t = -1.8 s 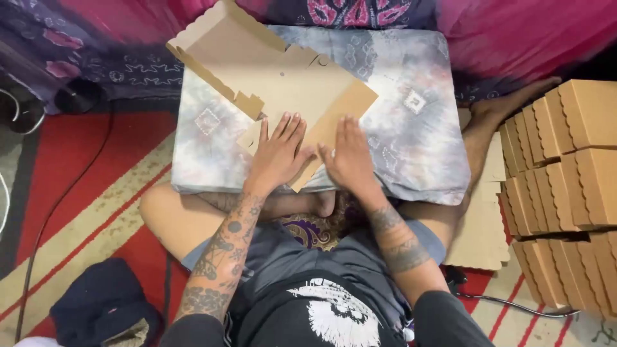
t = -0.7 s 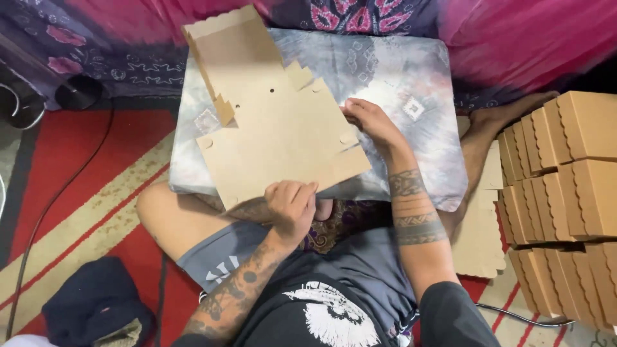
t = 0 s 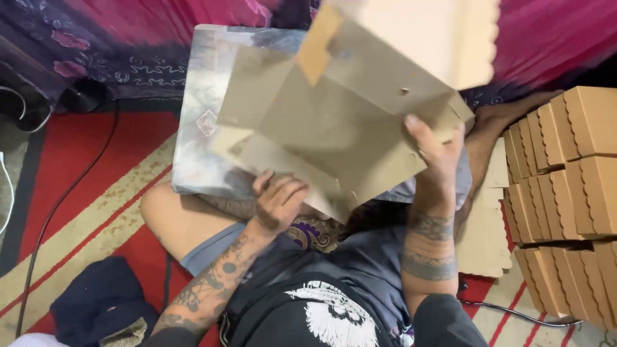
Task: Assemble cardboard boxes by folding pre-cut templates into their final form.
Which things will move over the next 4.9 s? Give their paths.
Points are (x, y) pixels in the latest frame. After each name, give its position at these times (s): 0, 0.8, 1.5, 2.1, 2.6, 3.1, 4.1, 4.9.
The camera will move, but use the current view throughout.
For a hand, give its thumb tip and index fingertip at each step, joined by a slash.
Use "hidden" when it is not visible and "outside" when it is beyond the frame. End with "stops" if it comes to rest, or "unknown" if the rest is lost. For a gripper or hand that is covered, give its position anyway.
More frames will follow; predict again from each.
left hand: (306, 185)/(310, 189) (314, 143)/(307, 120) (295, 140)/(310, 138) (301, 142)/(311, 139) (311, 142)/(308, 138) (320, 151)/(310, 139) (326, 156)/(312, 154) (330, 168)/(317, 151)
right hand: (402, 114)/(425, 92) (420, 133)/(455, 131) (295, 181)/(310, 149) (303, 177)/(313, 148) (309, 176)/(321, 148) (322, 168)/(340, 136) (349, 163)/(360, 135) (374, 157)/(377, 150)

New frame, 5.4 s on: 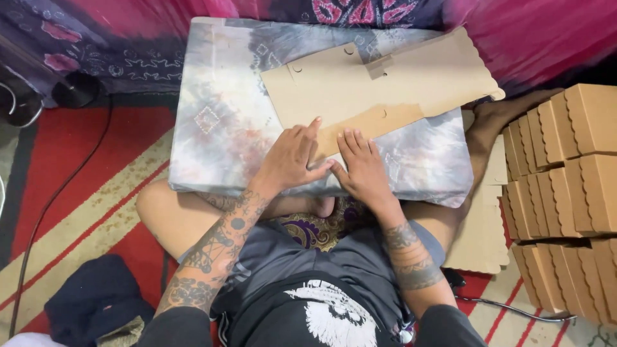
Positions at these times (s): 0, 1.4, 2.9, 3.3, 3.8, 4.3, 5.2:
left hand: (328, 164)/(321, 122) (333, 175)/(334, 130) (335, 179)/(336, 132) (332, 181)/(332, 142) (346, 187)/(337, 148) (321, 170)/(337, 148) (334, 166)/(338, 146)
right hand: (329, 161)/(339, 138) (364, 140)/(368, 135) (357, 140)/(389, 112) (330, 174)/(337, 148) (370, 141)/(402, 111) (320, 209)/(323, 170) (361, 150)/(379, 125)

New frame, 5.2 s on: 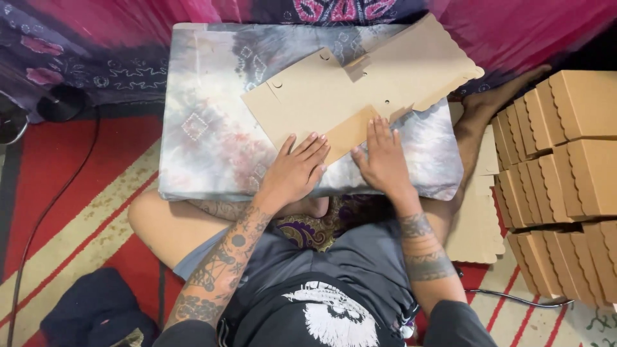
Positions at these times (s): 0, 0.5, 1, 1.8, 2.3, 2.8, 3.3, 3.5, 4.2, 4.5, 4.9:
brown cardboard box template: (358, 96) (349, 100) (324, 119) (326, 115) (327, 115) (327, 114) (324, 115) (319, 111) (291, 112) stops
left hand: (326, 167)/(329, 146) (313, 169)/(317, 151) (309, 155)/(314, 133) (318, 151)/(320, 128) (319, 151)/(320, 128) (319, 152)/(319, 130) (352, 151)/(348, 149) (344, 149)/(335, 150) (338, 170)/(327, 155) (337, 171)/(331, 151) (339, 172)/(330, 157)
right hand: (353, 149)/(369, 123) (344, 162)/(358, 135) (301, 191)/(315, 159) (328, 170)/(345, 146) (325, 171)/(345, 147) (327, 170)/(348, 149) (344, 166)/(346, 152) (360, 166)/(362, 153) (339, 166)/(342, 151) (339, 166)/(346, 147) (338, 165)/(345, 151)

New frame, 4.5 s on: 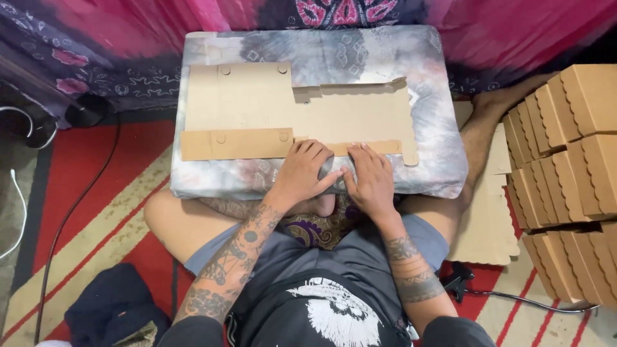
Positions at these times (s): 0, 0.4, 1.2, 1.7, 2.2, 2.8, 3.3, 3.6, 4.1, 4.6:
brown cardboard box template: (297, 116) (295, 114) (296, 114) (295, 114) (295, 115) (296, 114) (299, 115) (298, 116) (250, 111) (250, 110)
left hand: (340, 173)/(333, 154) (341, 173)/(332, 159) (339, 174)/(338, 149) (340, 173)/(337, 151) (339, 173)/(337, 155) (371, 166)/(371, 137) (371, 165)/(369, 149) (369, 163)/(366, 156) (321, 157)/(310, 155) (348, 159)/(346, 147)
right hand: (342, 168)/(348, 149) (341, 167)/(348, 153) (343, 170)/(345, 152) (343, 172)/(344, 153) (357, 167)/(365, 155) (370, 167)/(373, 151) (371, 166)/(384, 147) (369, 169)/(373, 154) (370, 182)/(367, 173) (356, 161)/(364, 146)

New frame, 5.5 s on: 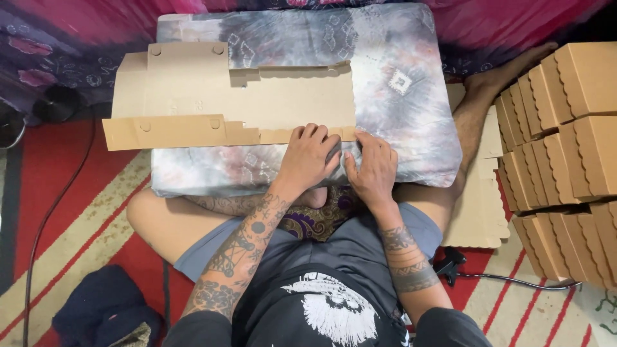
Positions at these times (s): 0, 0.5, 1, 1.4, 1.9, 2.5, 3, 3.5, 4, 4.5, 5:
brown cardboard box template: (232, 99) (232, 98) (232, 96) (231, 97) (230, 99) (254, 107) stops
left hand: (339, 153)/(336, 141) (342, 153)/(343, 137) (342, 153)/(337, 138) (324, 149)/(322, 128) (270, 139)/(251, 113) (293, 141)/(274, 115) (302, 92)/(296, 87) (320, 101)/(320, 88) (331, 106)/(334, 93) (326, 132)/(323, 125) (323, 174)/(318, 147)
right hand: (348, 152)/(356, 134) (349, 153)/(351, 142) (348, 152)/(352, 141) (346, 151)/(349, 137) (334, 160)/(348, 136) (325, 99)/(304, 109) (335, 107)/(324, 103) (327, 101)/(337, 78) (341, 92)/(337, 87) (332, 109)/(335, 108) (319, 106)/(334, 116)

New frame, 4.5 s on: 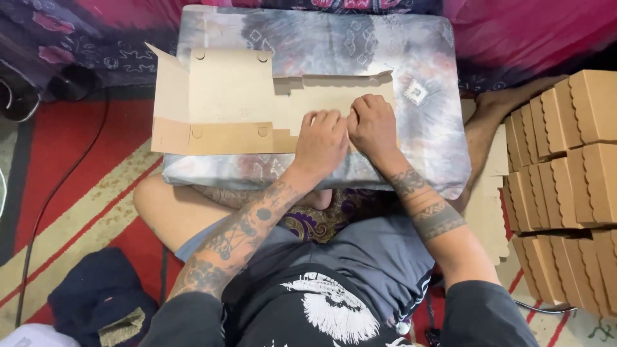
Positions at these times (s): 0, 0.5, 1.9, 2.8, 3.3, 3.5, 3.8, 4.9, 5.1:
brown cardboard box template: (274, 104) (279, 105) (277, 109) (282, 110) (275, 113) (251, 111) (252, 115) (408, 50) (349, 62)
left hand: (346, 133)/(344, 126) (340, 175)/(337, 148) (331, 179)/(318, 149) (301, 167)/(283, 140) (307, 169)/(301, 142) (329, 174)/(334, 150) (334, 186)/(337, 179) (347, 163)/(310, 127) (304, 157)/(279, 132)
right hand: (354, 111)/(356, 110) (341, 107)/(355, 118) (318, 113)/(318, 110) (350, 126)/(355, 109) (384, 135)/(388, 135) (360, 147)/(359, 144) (370, 125)/(368, 119) (354, 149)/(368, 145) (344, 163)/(361, 150)

